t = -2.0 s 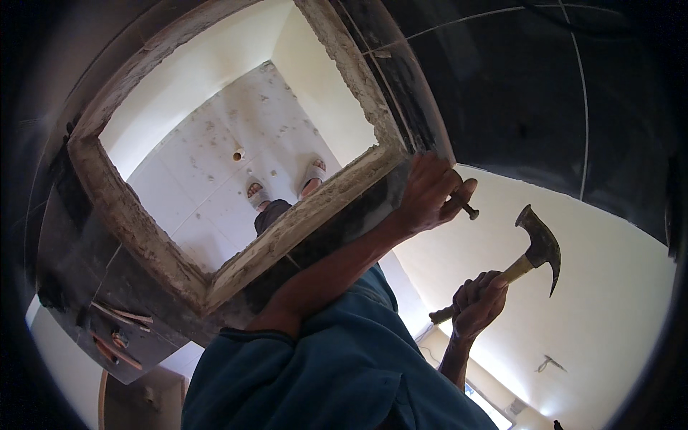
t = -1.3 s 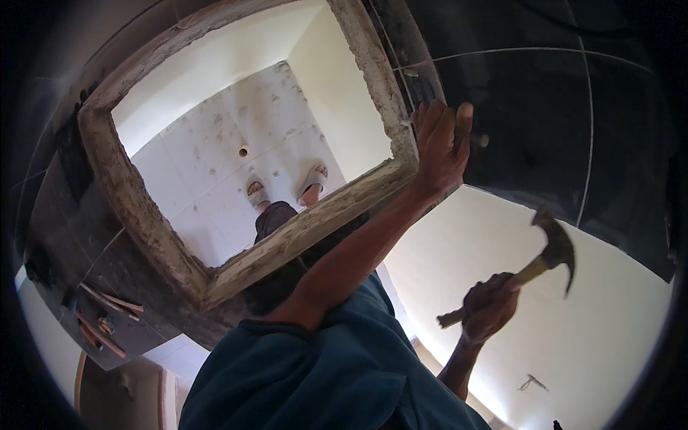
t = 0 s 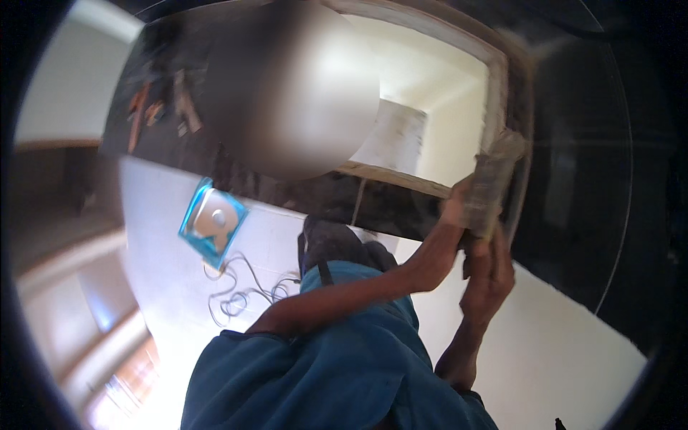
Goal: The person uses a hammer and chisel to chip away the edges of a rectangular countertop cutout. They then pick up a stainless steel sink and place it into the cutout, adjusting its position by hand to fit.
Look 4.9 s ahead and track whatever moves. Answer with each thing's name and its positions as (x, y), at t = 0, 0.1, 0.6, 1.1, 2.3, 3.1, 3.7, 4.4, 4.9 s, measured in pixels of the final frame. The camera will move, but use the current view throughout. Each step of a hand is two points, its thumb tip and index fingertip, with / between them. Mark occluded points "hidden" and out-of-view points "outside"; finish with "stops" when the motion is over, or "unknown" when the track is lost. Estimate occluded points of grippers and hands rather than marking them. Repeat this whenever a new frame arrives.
claw hammer with yellow handle: (489, 210) (420, 213) (229, 303) (184, 116) stops
stainless steel sink with blue film: (215, 220) (215, 220) (215, 220) (215, 220) (215, 220) (195, 253) (240, 179) (399, 91) (400, 103)
left hand: (457, 199)/(476, 188) (404, 231)/(418, 207) (223, 310)/(224, 291) (210, 332)/(216, 328) (203, 253)/(203, 257) (178, 293)/(184, 290) (113, 272)/(111, 248) (314, 68)/(287, 51) (310, 79)/(287, 63)
right hand: (483, 247)/(483, 222) (422, 254)/(431, 226) (232, 311)/(243, 300) (179, 131)/(191, 111) (187, 184)/(188, 171) (199, 232)/(209, 220) (360, 246)/(433, 215) (484, 139)/(510, 140) (484, 145)/(508, 143)

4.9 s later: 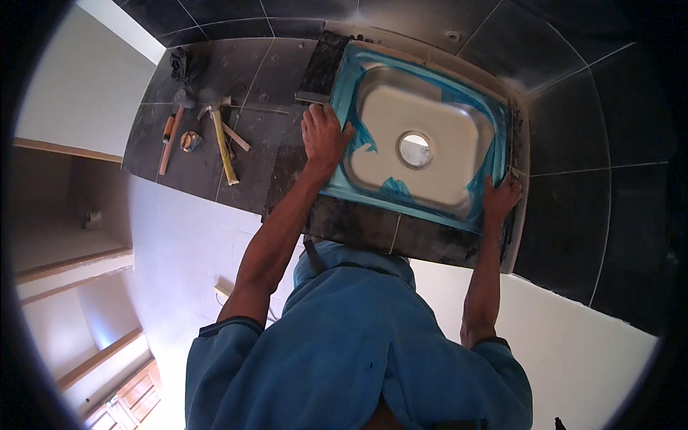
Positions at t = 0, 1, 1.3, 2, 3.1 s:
stainless steel sink with blue film: (416, 143) (415, 142) (415, 141) (422, 145) (433, 145)
left hand: (347, 125)/(327, 109) (344, 129)/(328, 103) (347, 141)/(333, 113) (380, 207)/(368, 186) (497, 184)/(501, 162)
right hand: (489, 177)/(508, 173) (489, 176)/(506, 171) (487, 182)/(502, 173) (426, 196)/(432, 191) (475, 220)/(497, 211)

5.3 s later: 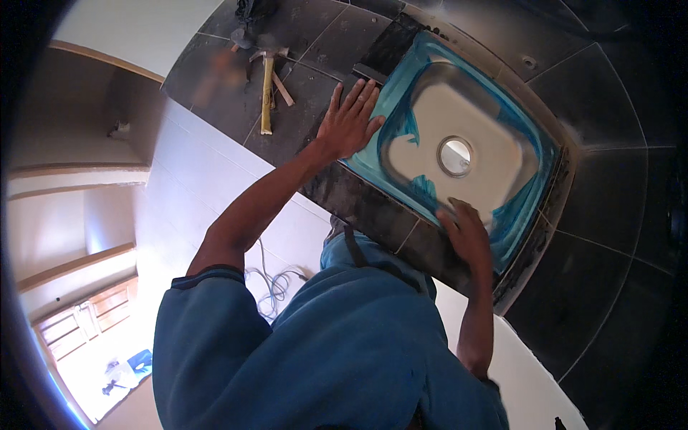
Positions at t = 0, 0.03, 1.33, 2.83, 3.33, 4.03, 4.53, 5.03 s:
stainless steel sink with blue film: (456, 153) (458, 154) (456, 152) (465, 156) (469, 162) (475, 167) (473, 166) (481, 170)
left hand: (380, 118)/(377, 88) (382, 117)/(379, 88) (339, 162)/(352, 136) (394, 190)/(401, 170) (398, 201)/(395, 173) (433, 224)/(436, 204) (434, 226)/(432, 204) (437, 228)/(434, 204)
right hand: (444, 216)/(453, 207) (438, 213)/(445, 207) (440, 177)/(439, 173) (491, 223)/(491, 216) (524, 272)/(528, 267) (490, 273)/(493, 272) (513, 268)/(522, 266) (520, 232)/(532, 227)

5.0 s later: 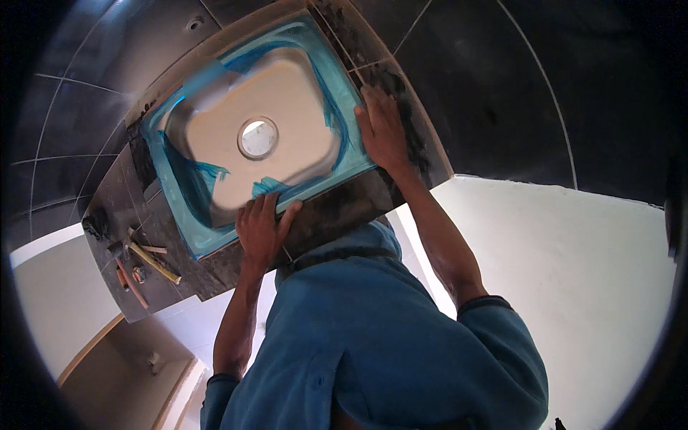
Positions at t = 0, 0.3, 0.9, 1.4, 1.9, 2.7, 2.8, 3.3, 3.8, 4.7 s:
stainless steel sink with blue film: (257, 137) (258, 139) (266, 139) (264, 145) (256, 143) (247, 135) (247, 136) (247, 140) (250, 140) (239, 149)
left hand: (296, 207)/(275, 196) (328, 192)/(307, 174) (367, 168)/(332, 147) (372, 162)/(349, 125) (368, 166)/(345, 133) (199, 171)/(167, 173) (189, 169)/(158, 171) (178, 152)/(154, 144) (177, 179)/(158, 172) (208, 233)/(189, 233)
right hand: (357, 111)/(366, 89) (408, 150)/(407, 135) (400, 168)/(392, 154) (406, 170)/(391, 155) (433, 156)/(426, 145) (331, 95)/(346, 62) (325, 84)/(341, 52) (314, 58)/(330, 28) (314, 48)/(331, 20) (264, 158)/(262, 145)

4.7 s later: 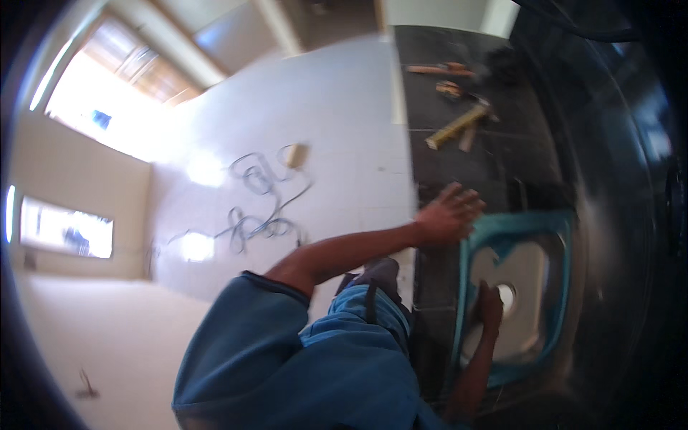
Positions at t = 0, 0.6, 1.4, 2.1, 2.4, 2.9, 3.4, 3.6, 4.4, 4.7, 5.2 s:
claw hammer with yellow handle: (460, 124) (460, 124) (460, 124) (460, 124) (460, 124) (460, 124) (460, 124) (460, 124) (475, 118) (484, 115) (506, 307)
stainless steel sink with blue film: (509, 295) (514, 300) (386, 56) (309, 134) (337, 136) (349, 147) (357, 131) stops
left hand: (472, 232)/(481, 211) (479, 224)/(481, 207) (277, 154)/(302, 156) (283, 158)/(289, 159) (315, 151)/(319, 152) (324, 164)/(325, 165) (329, 123)/(333, 129) (356, 78)/(361, 84) (462, 117)/(462, 127) (465, 105)/(471, 105) (539, 189)/(545, 196)
right hand: (481, 289)/(489, 287) (496, 286)/(499, 285) (325, 83)/(350, 70) (333, 135)/(339, 131) (372, 184)/(380, 184) (377, 201)/(383, 204) (362, 149)/(364, 154) (433, 123)/(443, 133) (456, 117)/(461, 129) (466, 106)/(470, 119) (479, 293)/(473, 295)

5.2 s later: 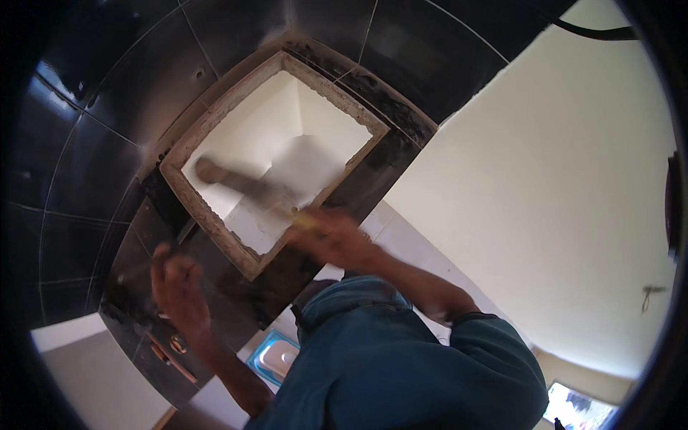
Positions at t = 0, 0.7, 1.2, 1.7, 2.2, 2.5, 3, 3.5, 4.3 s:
claw hammer with yellow handle: (277, 204) (507, 142) (501, 124) (452, 73) (470, 60) (477, 74) (467, 80) (440, 115) (496, 123)
thin nail-like metal chisel: hidden hidden (434, 145) (425, 117) (398, 113) (383, 111) (394, 107) (404, 111) (420, 117)
left hand: (174, 260)/(173, 243) (365, 85)/(366, 89) (410, 133)/(423, 133) (424, 127)/(422, 112) (358, 72)/(364, 94) (380, 81)/(379, 102) (410, 105)/(409, 122) (422, 115)/(426, 124) (427, 124)/(429, 130)
right hand: (291, 241)/(296, 233) (493, 176)/(484, 191) (475, 157)/(482, 159) (448, 111)/(453, 123) (474, 101)/(473, 104) (479, 115)/(476, 120) (472, 118)/(467, 131) (456, 153)/(457, 147) (466, 162)/(469, 163)

